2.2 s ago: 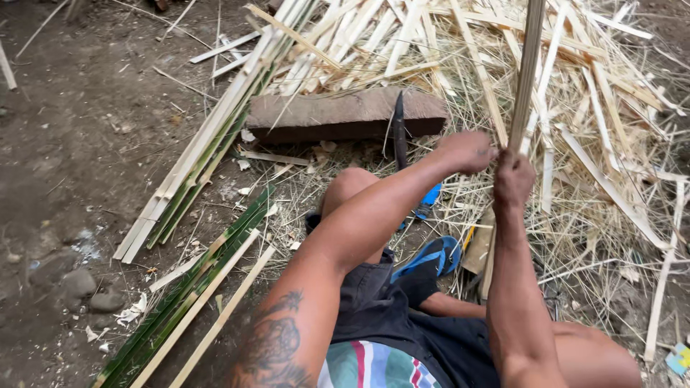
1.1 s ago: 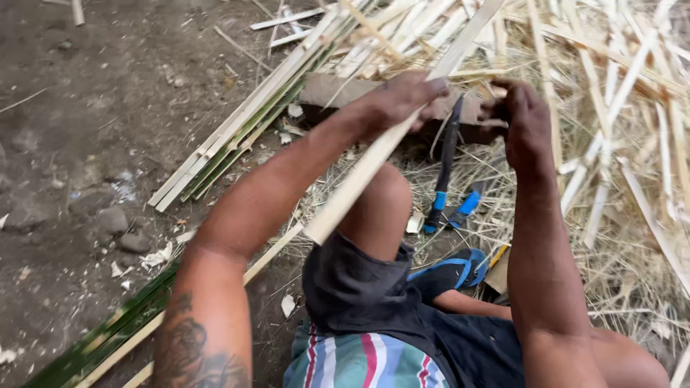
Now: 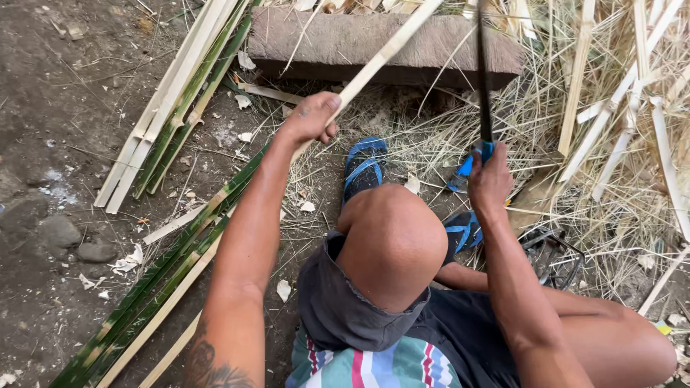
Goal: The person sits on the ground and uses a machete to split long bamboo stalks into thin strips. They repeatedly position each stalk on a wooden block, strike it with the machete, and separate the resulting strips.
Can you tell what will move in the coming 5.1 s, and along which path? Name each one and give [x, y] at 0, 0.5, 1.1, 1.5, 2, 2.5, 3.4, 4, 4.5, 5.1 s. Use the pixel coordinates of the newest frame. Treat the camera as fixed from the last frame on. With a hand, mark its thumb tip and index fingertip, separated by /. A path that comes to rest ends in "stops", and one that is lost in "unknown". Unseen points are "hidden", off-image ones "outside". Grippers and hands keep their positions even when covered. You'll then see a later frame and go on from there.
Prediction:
machete with blue handle: [484, 97] [446, 89] [526, 63] [392, 102] [389, 120] [399, 110] [377, 124] [407, 97] [489, 71] [463, 68]
long bamboo strip with green skin: [361, 79] [394, 96] [381, 116] [366, 133] [374, 135] [374, 135] [367, 136] [372, 127] [386, 109] [349, 139]
left hand: [336, 101]/[341, 104] [373, 134]/[382, 125] [334, 173]/[330, 181] [345, 163]/[338, 168] [351, 160]/[349, 150] [357, 161]/[349, 161] [348, 168]/[337, 174] [356, 160]/[352, 169] [385, 128]/[377, 123] [330, 170]/[328, 168]
right hand: [477, 155]/[492, 152] [458, 150]/[475, 149] [527, 86]/[538, 107] [447, 152]/[460, 148] [423, 168]/[443, 167] [448, 160]/[463, 156] [446, 159]/[453, 145] [430, 160]/[450, 157] [495, 105]/[512, 119] [478, 110]/[498, 113]

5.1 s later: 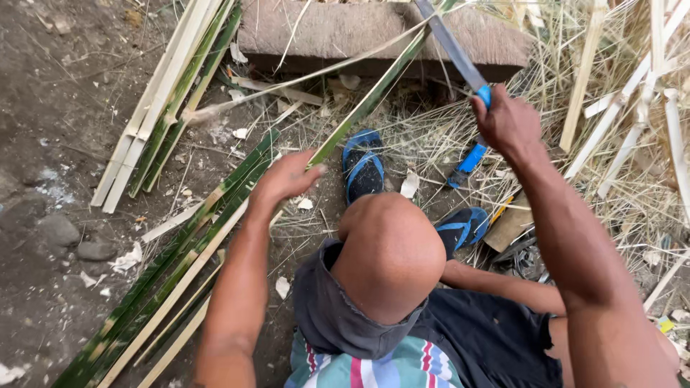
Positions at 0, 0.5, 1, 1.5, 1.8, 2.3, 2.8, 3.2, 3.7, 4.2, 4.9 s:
machete with blue handle: [457, 56] [423, 61] [449, 62] [431, 74] [372, 135] [355, 138] [540, 57] [374, 120] [373, 118] [474, 70] [486, 61]
long bamboo strip with green skin: [340, 134] [356, 115] [339, 139] [341, 145] [341, 140] [355, 142] [346, 146] [349, 139] [354, 138] [363, 143] [351, 146]
left hand: [321, 167]/[319, 163] [347, 134]/[345, 136] [317, 171]/[315, 158] [322, 160]/[318, 161] [321, 160]/[320, 171] [346, 161]/[345, 167] [329, 170]/[326, 174] [334, 163]/[335, 163] [334, 162]/[334, 149] [349, 164]/[345, 137] [335, 178]/[324, 153]
right hand: [473, 100]/[495, 102] [464, 112]/[485, 109] [476, 110]/[499, 113] [458, 126]/[474, 129] [445, 159]/[455, 147] [417, 171]/[435, 164] [535, 89]/[542, 103] [437, 158]/[453, 151] [414, 173]/[437, 168] [487, 121]/[509, 126] [494, 113]/[515, 119]

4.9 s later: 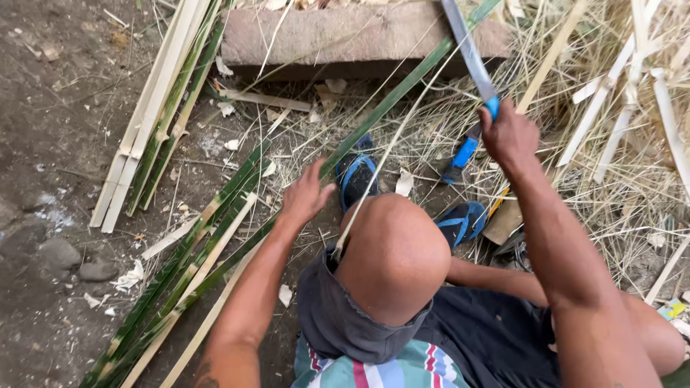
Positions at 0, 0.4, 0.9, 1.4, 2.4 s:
machete with blue handle: [471, 56] [364, 129] [347, 152] [366, 119] [452, 74]
long bamboo strip with green skin: [343, 149] [351, 142] [347, 142] [349, 142] [384, 119]
left hand: [329, 181]/[317, 158] [343, 149]/[335, 149] [335, 162]/[333, 170] [337, 166]/[330, 163] [389, 122]/[386, 115]
right hand: [483, 107]/[505, 112] [428, 164]/[433, 152] [413, 177]/[422, 165] [416, 169]/[434, 165] [468, 129]/[489, 133]

